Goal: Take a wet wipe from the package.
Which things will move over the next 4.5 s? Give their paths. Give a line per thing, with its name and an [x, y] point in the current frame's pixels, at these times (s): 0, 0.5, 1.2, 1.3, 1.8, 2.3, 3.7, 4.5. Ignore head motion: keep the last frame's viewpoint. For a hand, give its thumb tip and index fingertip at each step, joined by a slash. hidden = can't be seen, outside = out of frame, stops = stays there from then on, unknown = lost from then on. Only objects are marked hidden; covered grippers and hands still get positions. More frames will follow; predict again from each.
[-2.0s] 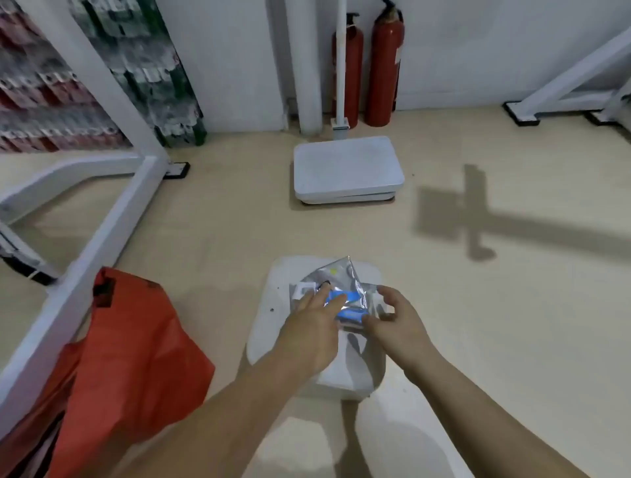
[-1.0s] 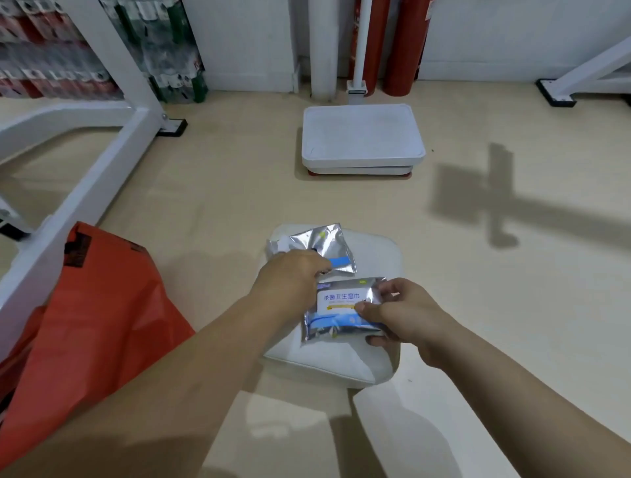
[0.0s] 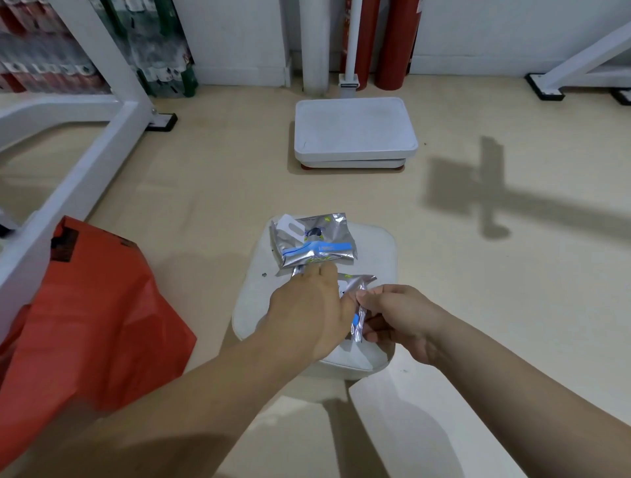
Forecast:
silver and blue wet wipe pack: [349, 304] [350, 304] [343, 305] [342, 304] [337, 303] [329, 301] [349, 306] [353, 302]
left hand: [351, 286]/[325, 283] [339, 288]/[333, 302] [314, 277]/[306, 290] [308, 278]/[297, 289] [275, 276]/[288, 278] [273, 279]/[303, 277] [337, 290]/[328, 289] [347, 294]/[346, 287]
right hand: [357, 296]/[356, 307] [352, 288]/[359, 302] [359, 290]/[368, 306] [360, 290]/[368, 304] [362, 289]/[373, 305] [330, 321]/[342, 275] [332, 320]/[332, 281] [330, 321]/[341, 292]

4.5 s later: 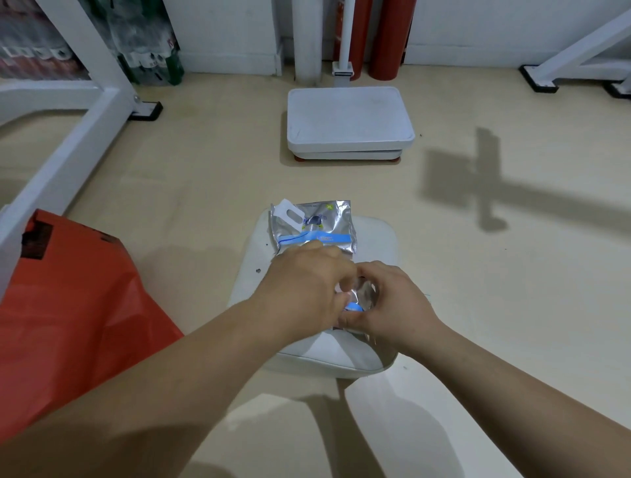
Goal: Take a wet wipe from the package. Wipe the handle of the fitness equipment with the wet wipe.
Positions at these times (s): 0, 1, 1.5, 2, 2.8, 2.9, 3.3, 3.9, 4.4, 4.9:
silver and blue wet wipe pack: [353, 299] [335, 300] [325, 298] [335, 307] stops
white wet wipe: hidden [343, 255] [337, 232] [472, 219] hidden hidden hidden hidden hidden hidden
left hand: [349, 290]/[348, 283] [349, 259]/[338, 275] [335, 196]/[338, 215] [483, 214]/[466, 177] unknown
right hand: [331, 319]/[343, 288] [326, 318]/[337, 280] [327, 316]/[336, 273] [493, 220]/[516, 238] unknown

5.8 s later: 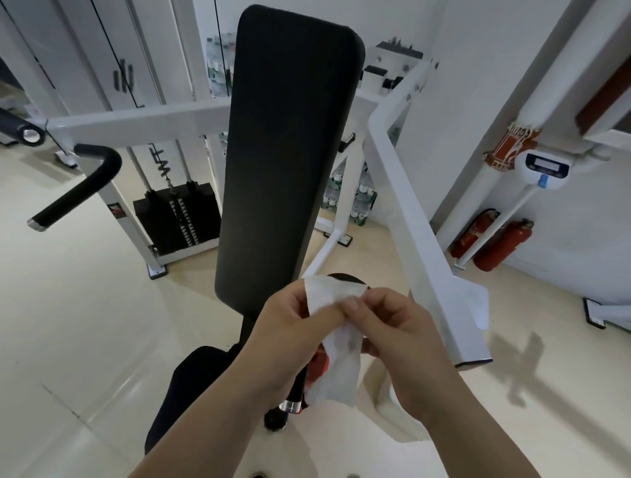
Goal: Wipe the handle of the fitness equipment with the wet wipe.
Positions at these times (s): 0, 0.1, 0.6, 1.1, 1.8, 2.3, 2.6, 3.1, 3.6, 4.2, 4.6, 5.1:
white wet wipe: [336, 337] [337, 349] [337, 322] [346, 327] [338, 347] [339, 329] [312, 289] [356, 293] [350, 296] [356, 305] [372, 329] [358, 301]
left hand: [347, 302]/[347, 297] [347, 305]/[334, 312] [321, 292]/[311, 300] [339, 292]/[323, 304] [333, 300]/[343, 311] [307, 285]/[320, 297] [289, 242]/[301, 258] [393, 325]/[401, 312] [374, 319]/[383, 318] [379, 317]/[389, 325] [380, 340]/[373, 318] [380, 326]/[392, 323]
right hand: [351, 299]/[346, 304] [359, 300]/[346, 306] [370, 284]/[358, 303] [363, 294]/[336, 295] [354, 318]/[351, 308] [387, 317]/[373, 319] [450, 276]/[437, 269] [430, 290]/[427, 277] [425, 291]/[424, 284] [431, 291]/[436, 269] stops

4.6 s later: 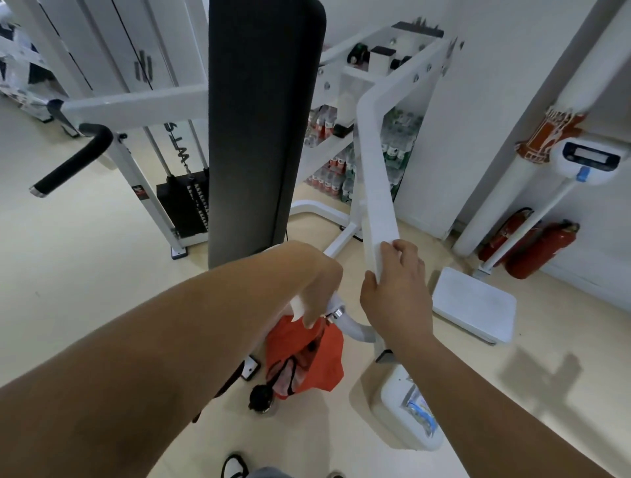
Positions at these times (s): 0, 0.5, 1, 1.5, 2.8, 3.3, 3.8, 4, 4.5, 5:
white wet wipe: [304, 307] [297, 278] [292, 273] [294, 277] [296, 268] [298, 267] [276, 261] [234, 307] [254, 270] [253, 275]
left hand: [308, 319]/[310, 297] [318, 306]/[331, 305] [322, 307]/[330, 305] [325, 315]/[333, 310] [280, 263]/[287, 254] [277, 262]/[285, 252] [272, 263]/[265, 260] [248, 307]/[228, 313] [262, 275]/[246, 272] [260, 278]/[248, 269]
right hand: [373, 274]/[381, 251] [374, 277]/[381, 249] [373, 277]/[381, 247] [372, 275]/[381, 246] [367, 277]/[371, 255] [346, 298]/[348, 312] [319, 312]/[352, 324] [321, 312]/[350, 324] [323, 309]/[353, 325] [326, 310]/[354, 327]

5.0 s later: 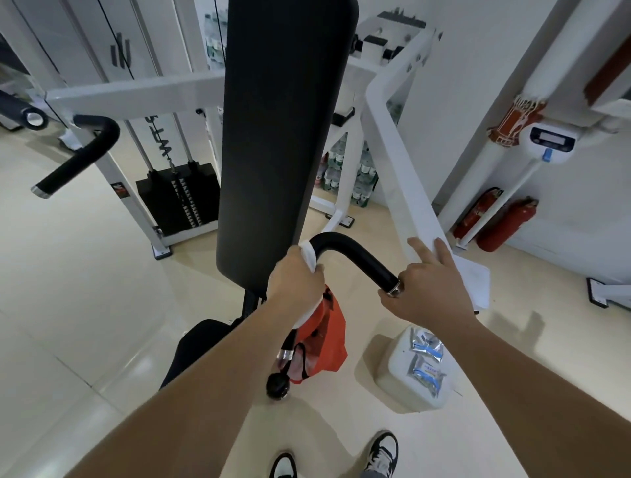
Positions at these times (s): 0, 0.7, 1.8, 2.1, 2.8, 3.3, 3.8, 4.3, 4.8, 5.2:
white wet wipe: [310, 261] [310, 259] [323, 245] [300, 283] [305, 265] [314, 278] [304, 270] [344, 266] [328, 250] [333, 259]
left hand: [319, 263]/[302, 256] [321, 264]/[302, 256] [321, 256]/[311, 241] [315, 286]/[295, 274] [314, 271]/[296, 262] [319, 266]/[304, 272] [316, 279]/[296, 253] [379, 293]/[388, 290] [365, 273]/[377, 264] [373, 281]/[382, 275]
right hand: [385, 287]/[407, 300] [384, 288]/[406, 298] [383, 287]/[407, 299] [384, 286]/[407, 298] [384, 287]/[407, 298] [383, 287]/[407, 299] [386, 285]/[410, 302] [433, 265]/[431, 231] [441, 253]/[443, 248] [438, 252]/[444, 248]

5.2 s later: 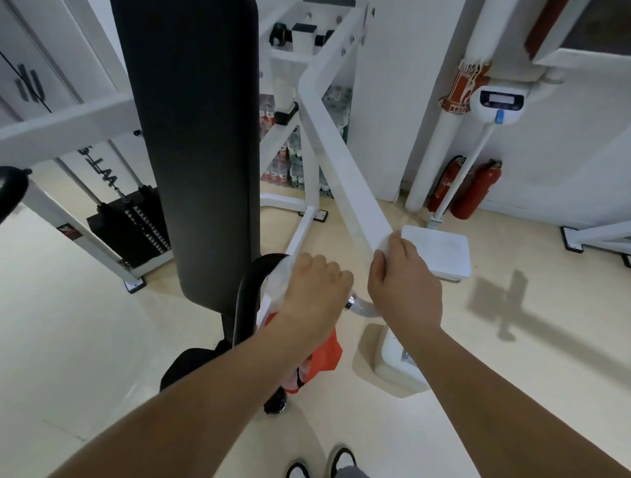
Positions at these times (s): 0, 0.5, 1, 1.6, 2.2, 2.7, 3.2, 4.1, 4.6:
white wet wipe: [279, 281] [300, 289] [256, 285] [247, 333] [246, 275] [302, 273] [231, 422] outside outside
left hand: [325, 296]/[334, 288] [346, 310]/[351, 307] [258, 299]/[246, 298] [259, 338]/[240, 345] [291, 270]/[300, 254] [279, 265]/[287, 258] [244, 429]/[237, 423] outside outside
right hand: [386, 253]/[394, 246] [383, 258]/[395, 242] [350, 284]/[357, 293] [352, 306]/[373, 304] [357, 291]/[354, 252] [383, 273]/[369, 259] [284, 389]/[266, 378] outside outside

